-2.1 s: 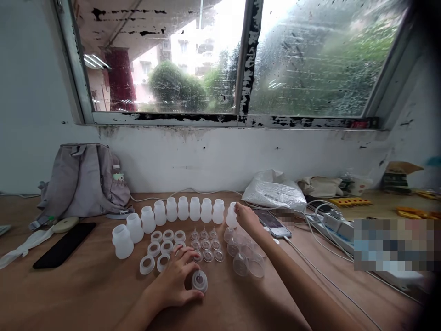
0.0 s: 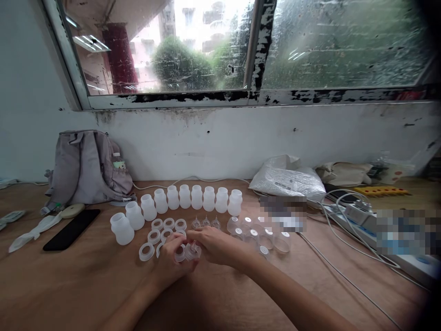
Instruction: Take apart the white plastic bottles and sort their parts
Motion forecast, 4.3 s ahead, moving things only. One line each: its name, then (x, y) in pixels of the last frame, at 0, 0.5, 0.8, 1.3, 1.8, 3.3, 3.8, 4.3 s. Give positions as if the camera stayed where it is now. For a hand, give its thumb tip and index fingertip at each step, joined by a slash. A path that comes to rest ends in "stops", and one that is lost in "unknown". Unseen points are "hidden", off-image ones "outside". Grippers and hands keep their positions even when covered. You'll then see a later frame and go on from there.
white screw ring: (181, 253) (196, 261) (196, 256) (139, 237) (140, 240) hidden hidden hidden
clear silicone nipple: (195, 250) (207, 232) (206, 233) (200, 257) (197, 260) (197, 272) stops
left hand: (194, 256)/(192, 248) (199, 271)/(196, 255) (197, 263)/(195, 248) (142, 239)/(139, 228) (142, 240)/(144, 235) (156, 251)/(157, 239) (151, 246)/(152, 238) (142, 239)/(145, 237)
right hand: (202, 247)/(192, 248) (219, 229)/(205, 229) (215, 234)/(204, 230) (206, 257)/(199, 256) (206, 260)/(198, 258) (206, 282)/(198, 273) (208, 281)/(200, 274) (209, 280)/(200, 275)

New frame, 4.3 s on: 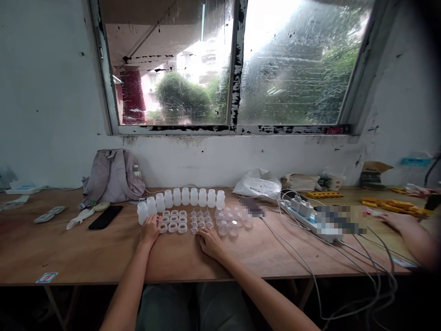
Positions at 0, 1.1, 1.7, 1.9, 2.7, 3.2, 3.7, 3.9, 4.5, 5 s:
white screw ring: (183, 228) (183, 228) hidden hidden hidden hidden hidden hidden (185, 222) (198, 230)
left hand: (161, 218)/(161, 220) (165, 219)/(166, 217) (195, 221)/(194, 217) (195, 222)/(194, 216) (193, 221)/(191, 217) (182, 221)/(182, 218) (187, 223)/(179, 221) (186, 225)/(180, 220) (191, 219)/(188, 214) (201, 231)/(201, 227)
right hand: (203, 239)/(197, 237) (197, 224)/(200, 210) (201, 227)/(201, 214) (200, 226)/(200, 214) (201, 226)/(201, 226) (203, 222)/(201, 223) (202, 225)/(200, 226) (202, 225)/(201, 227) (202, 228)/(202, 232) (206, 224)/(205, 227)

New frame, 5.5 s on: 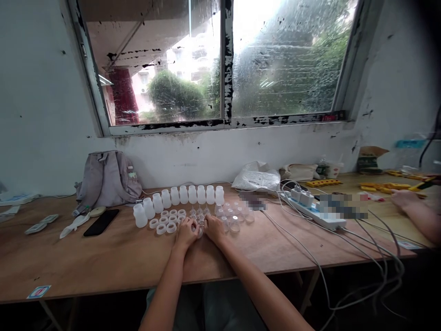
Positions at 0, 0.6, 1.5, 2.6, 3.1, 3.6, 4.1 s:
white plastic bottle: (140, 215) (140, 215) (140, 215) (136, 214) (191, 223) stops
white screw ring: (196, 228) (196, 224) (199, 222) (196, 222) (204, 211) (200, 215) (200, 217)
clear silicone nipple: (200, 229) (197, 224) (200, 221) (195, 220) (206, 209) (203, 214) (203, 216)
left hand: (198, 225)/(197, 228) (190, 216)/(195, 218) unknown
right hand: (206, 221)/(204, 223) (200, 224)/(200, 222) (205, 225)/(203, 222) (199, 226)/(196, 216) (209, 216)/(208, 203) (206, 218)/(201, 209) (206, 217)/(204, 210)

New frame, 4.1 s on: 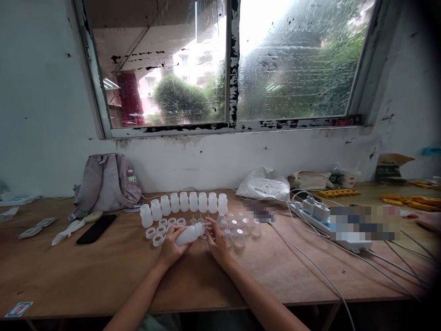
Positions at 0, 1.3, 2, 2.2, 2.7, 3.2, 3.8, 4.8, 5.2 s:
white plastic bottle: (188, 236) (190, 238) (194, 245) (197, 252) (198, 249) (202, 237) (203, 237) (198, 232) (197, 232)
white screw ring: (200, 229) (198, 232) (200, 228) (198, 229) (201, 228) (203, 227) (209, 231) (199, 223) (198, 223)
clear silicone nipple: (204, 228) hidden hidden hidden hidden hidden (212, 228) (200, 217) (199, 217)
clear plastic cap: hidden hidden hidden hidden hidden hidden (225, 230) (200, 216) (199, 217)
left hand: (190, 242)/(188, 227) (191, 244)/(191, 232) (196, 240)/(202, 241) (197, 239)/(210, 248) (204, 247)/(210, 247) (203, 245)/(201, 231) stops
right hand: (207, 230)/(205, 220) (199, 235)/(197, 221) (200, 225)/(200, 223) (202, 221)/(194, 217) (195, 222)/(194, 219) (200, 227)/(198, 225) (217, 227)/(218, 225) (202, 217)/(198, 210) (202, 220)/(198, 213)

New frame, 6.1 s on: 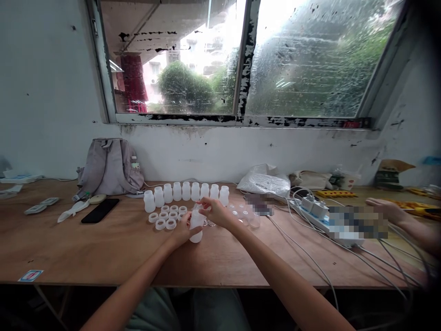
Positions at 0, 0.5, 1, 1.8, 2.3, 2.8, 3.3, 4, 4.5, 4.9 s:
white plastic bottle: (196, 228) (140, 201) (141, 205) stops
white screw ring: (197, 214) (137, 190) (138, 196) stops
white screw ring: (171, 223) (171, 223) (171, 223) (174, 222) (201, 226) (200, 230) (204, 222) (208, 224) (213, 220) (212, 220)
clear silicone nipple: (198, 209) (135, 185) (137, 192) stops
clear silicone nipple: hidden (195, 221) (195, 221) (200, 231) (207, 226) (207, 227) (205, 222) (209, 223) (213, 218) (213, 218)
clear plastic cap: (198, 208) (135, 186) (137, 193) stops
left hand: (202, 226)/(199, 217) (146, 198)/(139, 195) (148, 204)/(130, 195) (177, 225)/(177, 224) (202, 233)/(203, 219) (204, 237)/(203, 223) (202, 213)/(203, 215) (203, 227)/(208, 219) (157, 197)/(154, 193) (162, 193)/(160, 192)
right hand: (199, 211)/(195, 205) (216, 201)/(213, 194) (213, 218)/(210, 213) (204, 229)/(202, 228) (214, 222)/(208, 221) (213, 222)/(208, 222) (208, 222)/(207, 221) (212, 222)/(210, 217) stops

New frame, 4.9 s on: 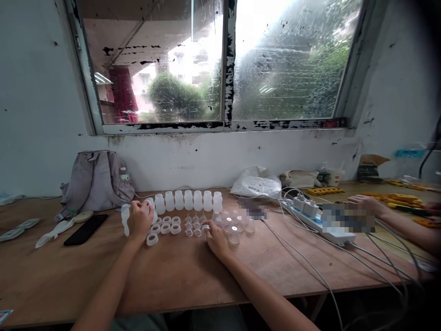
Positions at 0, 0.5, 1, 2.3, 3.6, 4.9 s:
white plastic bottle: (143, 211) (191, 240) (190, 230) (191, 232) (191, 236) (187, 224)
white screw ring: (206, 230) (204, 222) (203, 223) (202, 230) (199, 229) (191, 215)
clear silicone nipple: (206, 228) (206, 220) (206, 222) hidden hidden (192, 210)
left hand: (152, 205)/(150, 204) (195, 233)/(194, 224) (190, 235)/(188, 222) (186, 236)/(190, 226) (195, 242)/(194, 229) (195, 227)/(190, 221)
right hand: (209, 229)/(203, 226) (207, 224)/(206, 213) (208, 224)/(205, 216) (204, 223)/(208, 237) (200, 230)/(199, 230) (213, 217)/(213, 214)

